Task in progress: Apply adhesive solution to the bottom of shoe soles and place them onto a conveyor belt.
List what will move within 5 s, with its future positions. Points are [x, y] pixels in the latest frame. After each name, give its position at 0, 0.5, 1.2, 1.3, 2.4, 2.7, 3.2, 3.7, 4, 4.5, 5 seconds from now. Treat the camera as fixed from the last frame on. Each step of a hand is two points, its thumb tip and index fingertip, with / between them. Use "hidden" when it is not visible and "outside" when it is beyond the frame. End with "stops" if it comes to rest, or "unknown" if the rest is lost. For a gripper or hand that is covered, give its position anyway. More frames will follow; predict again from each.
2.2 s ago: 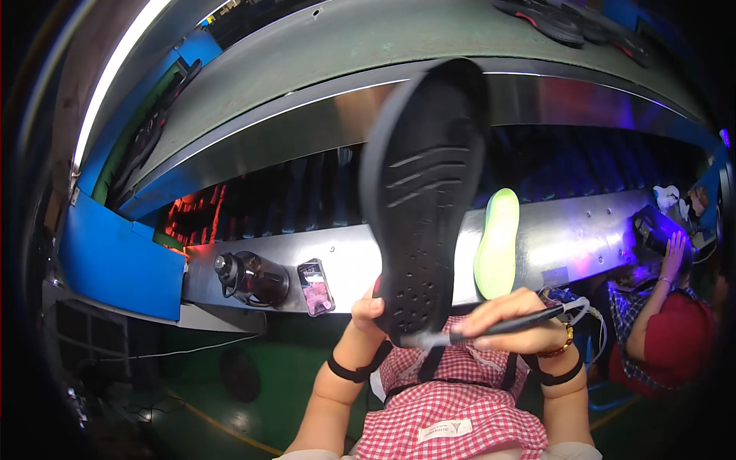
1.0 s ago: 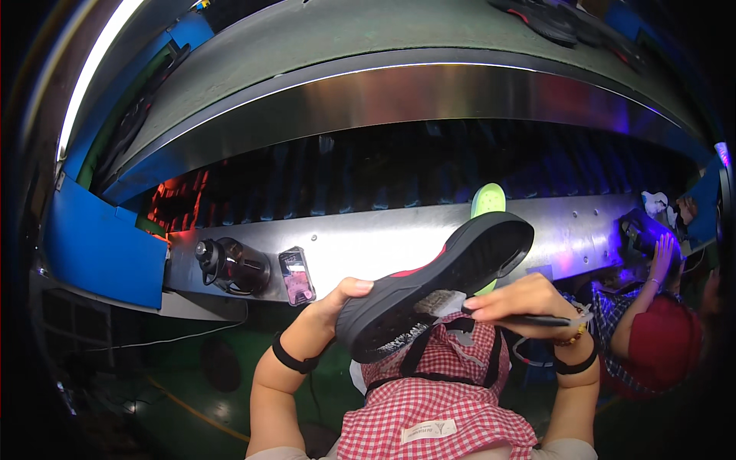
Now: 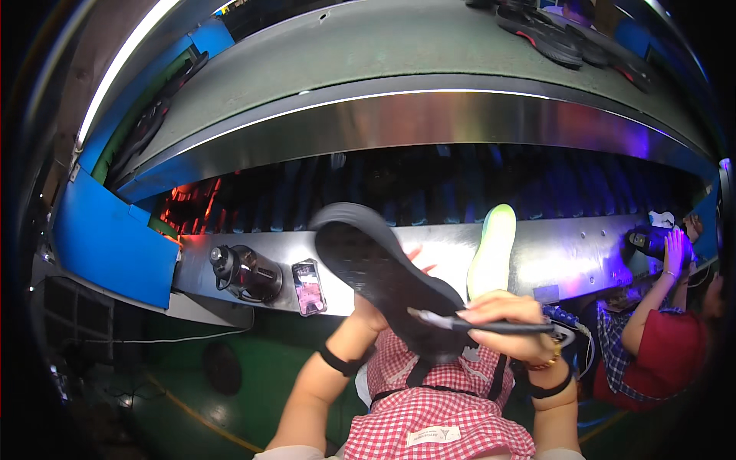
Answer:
black shoe sole with red accent: [385, 282] [425, 302] [413, 298] [406, 293] [342, 270] [334, 269] [339, 253] [389, 210] [429, 207] [467, 266] [457, 291]
black-handled glue brush: [483, 327] [468, 303] [449, 335] [448, 341] [461, 338] [467, 343] [480, 317] [454, 344] [455, 342] [470, 347] [483, 357]
left hand: [378, 272]/[413, 250] [377, 274]/[431, 274] [362, 284]/[410, 269] [357, 282]/[402, 265] [263, 283]/[330, 218] [254, 293]/[312, 215] [249, 275]/[333, 199] [340, 283]/[406, 243] [357, 276]/[420, 249] [408, 284]/[440, 280] [424, 289]/[445, 295]
right hand: [477, 337]/[472, 320] [457, 308]/[453, 298] [442, 337]/[441, 328] [440, 343]/[439, 334] [453, 351]/[442, 341] [458, 356]/[449, 345] [474, 332]/[468, 319] [439, 357]/[431, 342] [446, 357]/[435, 345] [464, 360]/[451, 351] [479, 358]/[456, 356]

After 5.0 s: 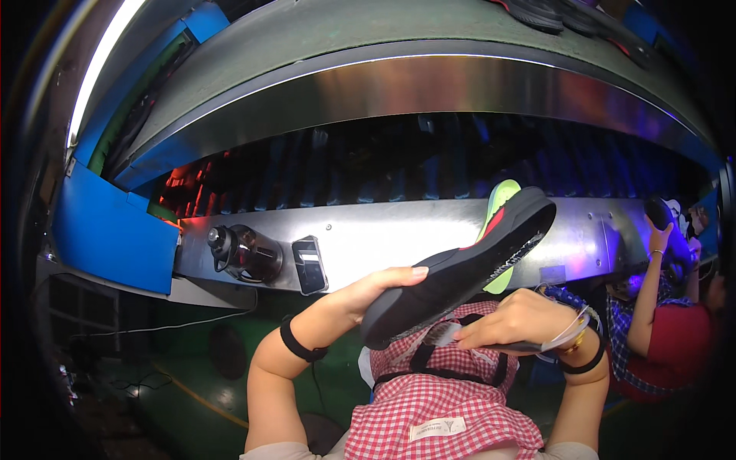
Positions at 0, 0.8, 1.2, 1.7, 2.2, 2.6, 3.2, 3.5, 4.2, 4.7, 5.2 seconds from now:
black shoe sole with red accent: [462, 270] [446, 276] [438, 277] [439, 278] [434, 281] [428, 255] [438, 241] [438, 256] [416, 249] [145, 95] [145, 95]
black-handled glue brush: [489, 342] [512, 312] [526, 302] [499, 316] [528, 298] [513, 307] [479, 290] [496, 239] [490, 305] [519, 247] [510, 249]
left hand: [427, 267]/[450, 274] [407, 285]/[426, 282] [391, 291]/[413, 284] [396, 281]/[419, 283] [368, 299]/[391, 292] [368, 276]/[396, 273] [390, 263]/[425, 262] [397, 273]/[428, 270] [372, 279]/[397, 274] [164, 158]/[187, 118] [293, 72]/[290, 68]
right hand: [484, 342]/[460, 340] [515, 313]/[492, 309] [521, 309]/[501, 305] [497, 325]/[475, 320] [525, 305]/[504, 297] [499, 326]/[482, 309] [469, 290]/[468, 278] [481, 235]/[485, 219] [528, 286]/[507, 288] [543, 246]/[532, 246] [533, 253]/[518, 244]

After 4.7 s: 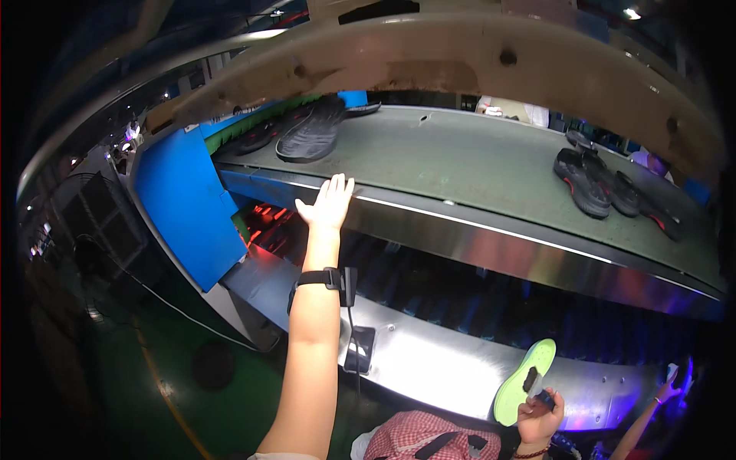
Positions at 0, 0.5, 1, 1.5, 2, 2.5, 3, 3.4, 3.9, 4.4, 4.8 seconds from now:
black-handled glue brush: [539, 391] [531, 392] [514, 385] [505, 385] [524, 391] [522, 394] [530, 402] stops
left hand: [295, 198]/[328, 179] [440, 204]/[437, 198] [428, 209]/[430, 201] [419, 206]/[422, 193] [432, 210]/[434, 201] [432, 210]/[433, 200] [432, 217]/[433, 201] [432, 220]/[433, 203] [435, 222]/[434, 206] stops
right hand: [558, 394]/[550, 392] [548, 399]/[539, 390] [531, 393]/[517, 383] [523, 390]/[512, 381] [539, 397]/[529, 392] [537, 401]/[528, 396] [546, 409]/[536, 403] stops

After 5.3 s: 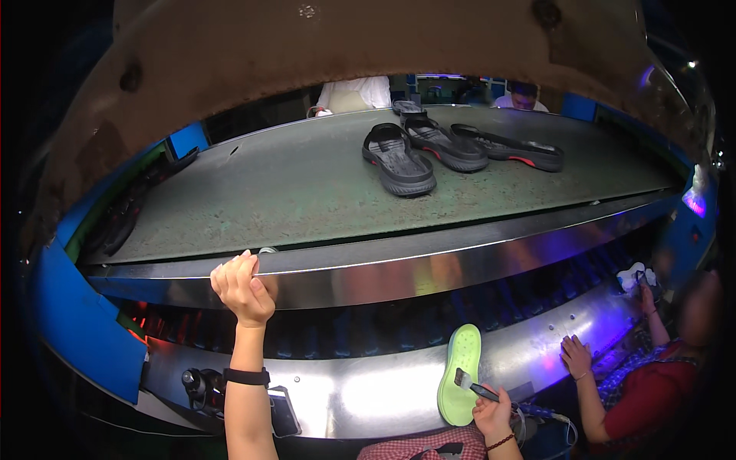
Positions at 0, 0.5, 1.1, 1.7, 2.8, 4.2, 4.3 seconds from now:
black-handled glue brush: [477, 388] [480, 388] [480, 388] [481, 390] [474, 389] [467, 375] [466, 376]
right hand: [503, 386]/[483, 387] [504, 386]/[486, 387] [506, 386]/[487, 388] [506, 387]/[487, 389] [501, 388]/[482, 391] [480, 383]/[454, 385] [479, 384]/[451, 385]

